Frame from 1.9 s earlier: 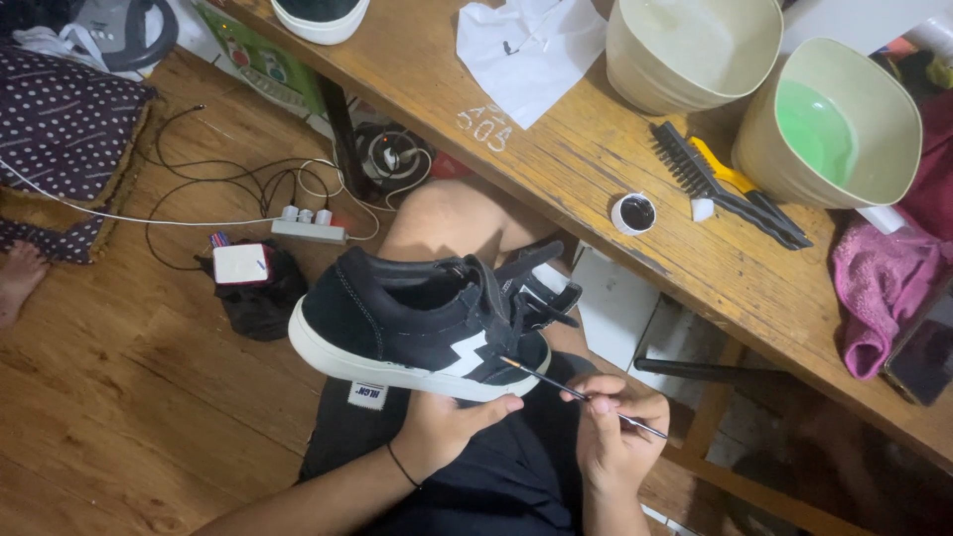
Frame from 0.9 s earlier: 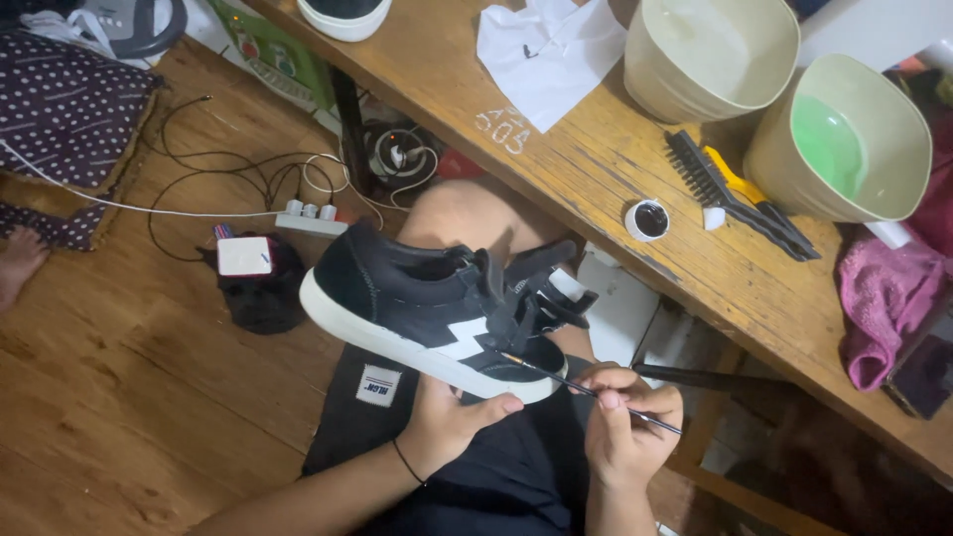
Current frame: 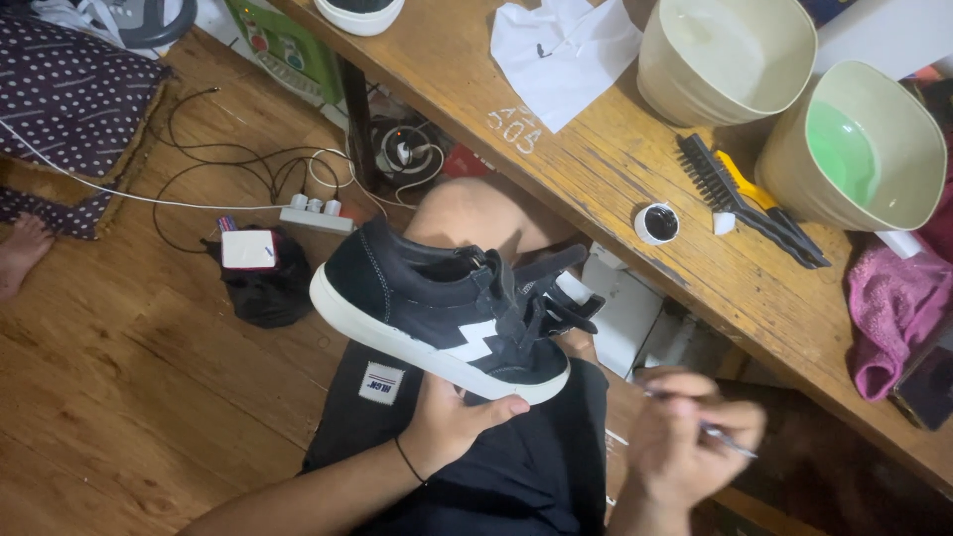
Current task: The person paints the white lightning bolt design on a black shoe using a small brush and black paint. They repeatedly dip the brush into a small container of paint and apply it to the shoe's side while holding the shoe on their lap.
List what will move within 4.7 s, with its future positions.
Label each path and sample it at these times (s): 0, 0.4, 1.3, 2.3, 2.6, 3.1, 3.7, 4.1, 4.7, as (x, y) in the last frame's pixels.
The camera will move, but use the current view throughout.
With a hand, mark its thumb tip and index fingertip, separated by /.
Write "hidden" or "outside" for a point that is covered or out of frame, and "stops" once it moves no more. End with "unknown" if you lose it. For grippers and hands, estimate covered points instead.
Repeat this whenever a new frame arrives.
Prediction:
thin paintbrush: (688, 418) (780, 305) (783, 296) (598, 368) (597, 372) (606, 372) (607, 371) (599, 377) (609, 385)
left hand: (523, 403)/(502, 334) (526, 403)/(501, 337) (527, 399)/(506, 338) (530, 403)/(513, 347) (530, 403)/(515, 350) (528, 402)/(510, 344) (528, 402)/(511, 349) (529, 403)/(508, 342) (529, 403)/(506, 342)
right hand: (675, 404)/(699, 412) (792, 293)/(809, 317) (808, 297)/(827, 322) (619, 358)/(637, 375) (618, 363)/(636, 377) (620, 365)/(638, 375) (622, 367)/(641, 374) (616, 370)/(633, 377) (619, 386)/(641, 393)

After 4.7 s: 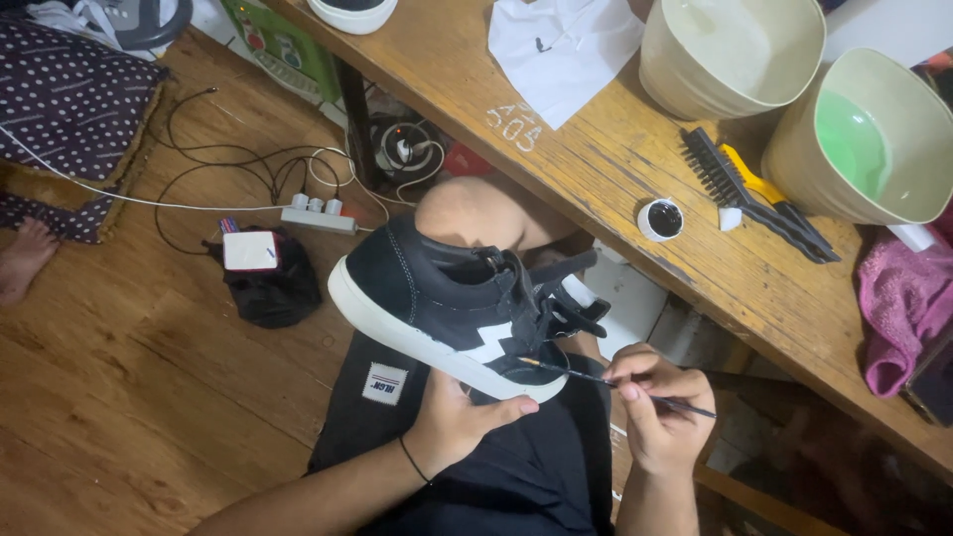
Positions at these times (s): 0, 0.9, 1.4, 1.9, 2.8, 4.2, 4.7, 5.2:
thin paintbrush: (615, 386) (781, 308) (744, 274) (817, 346) (599, 369) (597, 378) (614, 377) (616, 375)
right hand: (626, 386)/(648, 393) (783, 292)/(805, 321) (748, 262)/(764, 289) (817, 334)/(835, 348) (623, 368)/(648, 371) (618, 378)/(647, 380) (634, 376)/(663, 380) (638, 370)/(665, 374)

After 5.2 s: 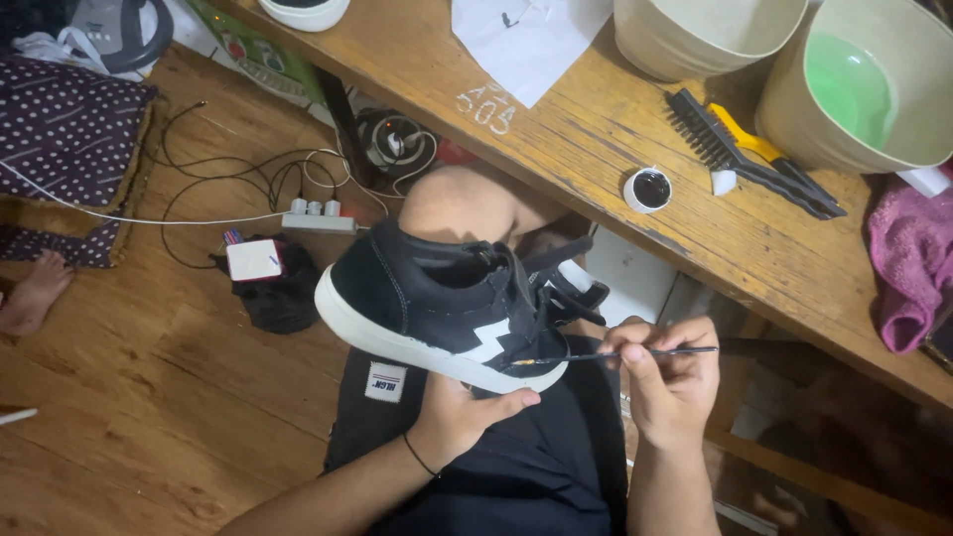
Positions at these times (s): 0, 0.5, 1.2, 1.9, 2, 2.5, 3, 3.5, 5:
black sneaker with white lightning bolt: (445, 314) (444, 323) (443, 343) stops
thin paintbrush: (612, 354) (621, 358) (611, 371) (808, 351) (817, 295) (744, 234) (749, 224) (766, 231) (612, 353)
left hand: (536, 396)/(515, 338) (537, 399)/(526, 356) (539, 398)/(524, 352) (535, 397)/(518, 345) (535, 395)/(518, 344) (537, 394)/(521, 342) (537, 393)/(520, 342) (536, 395)/(521, 342) (536, 397)/(526, 353)
right hand: (634, 347)/(662, 349) (638, 351)/(665, 354) (632, 361)/(659, 364) (799, 324)/(834, 341) (831, 286)/(868, 314) (760, 223)/(781, 249) (760, 218)/(792, 239) (792, 216)/(825, 246) (634, 335)/(654, 345)

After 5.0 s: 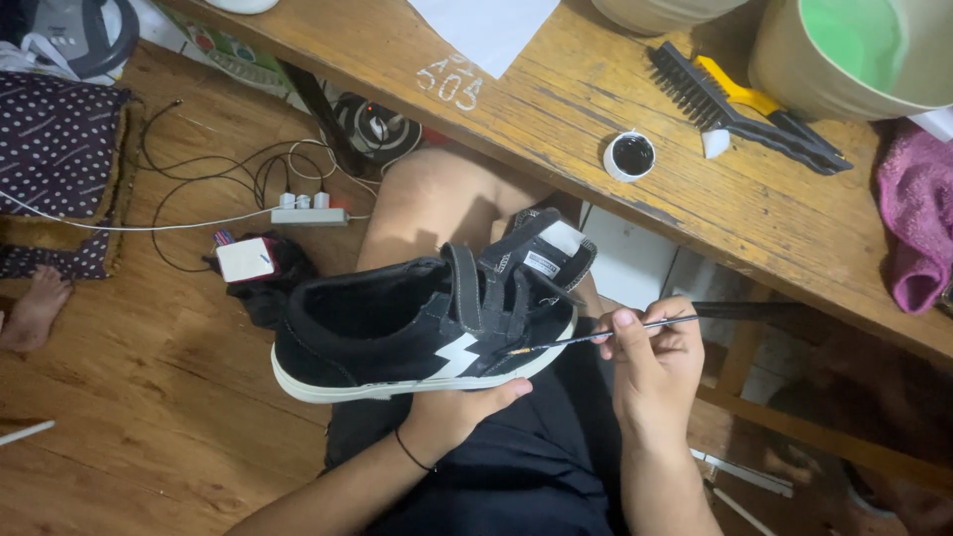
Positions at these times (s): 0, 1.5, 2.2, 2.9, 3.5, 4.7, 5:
thin paintbrush: (602, 333) (597, 338) (605, 347) (615, 341) (627, 341) (605, 358) (614, 351)
right hand: (623, 313)/(646, 322) (616, 317)/(643, 330) (623, 327)/(649, 335) (632, 321)/(659, 330) (644, 321)/(670, 331) (623, 339)/(650, 349) (633, 336)/(660, 345)

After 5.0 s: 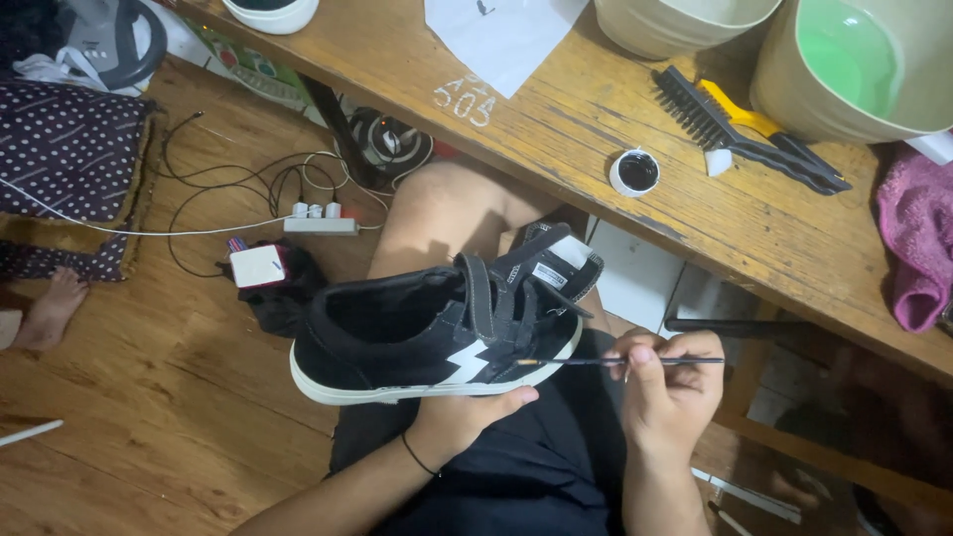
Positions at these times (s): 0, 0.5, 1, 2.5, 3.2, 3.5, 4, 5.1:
thin paintbrush: (618, 360) (606, 364) (597, 357) (600, 362) (595, 379) (588, 373) (590, 362) (607, 341)
right hand: (636, 347)/(663, 356) (630, 354)/(653, 357) (618, 353)/(644, 353) (622, 370)/(645, 368) (615, 384)/(639, 378) (609, 377)/(633, 374) (604, 361)/(634, 362) (620, 332)/(647, 338)

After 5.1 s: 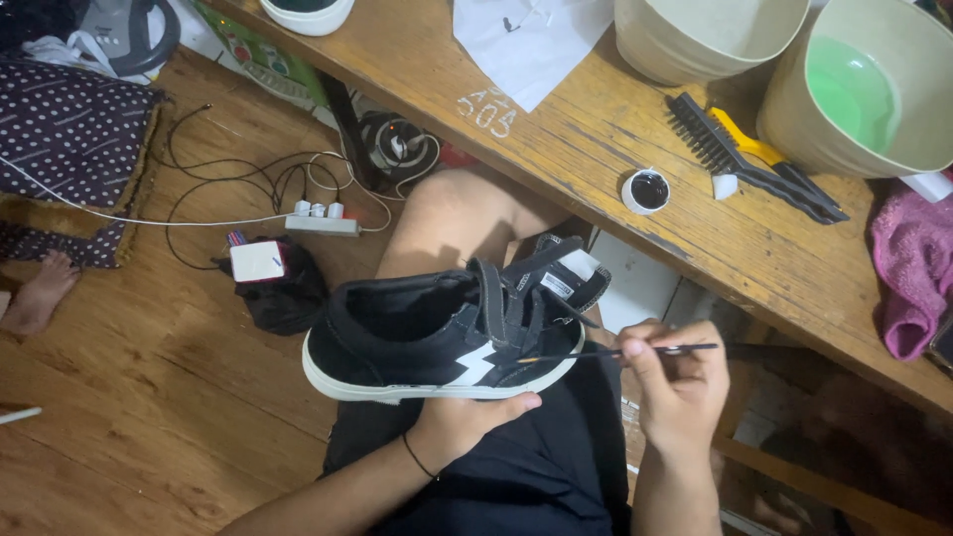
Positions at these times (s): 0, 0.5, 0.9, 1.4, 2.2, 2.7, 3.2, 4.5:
thin paintbrush: (615, 353) (613, 358) (788, 284) (741, 242) (734, 389) (646, 373) (652, 377) (634, 371)
right hand: (628, 345)/(654, 352) (639, 352)/(657, 360) (813, 285)/(849, 305) (757, 235)/(775, 259) (749, 377)/(774, 408) (686, 375)/(694, 382) (688, 361)/(701, 374) (661, 358)/(676, 370)

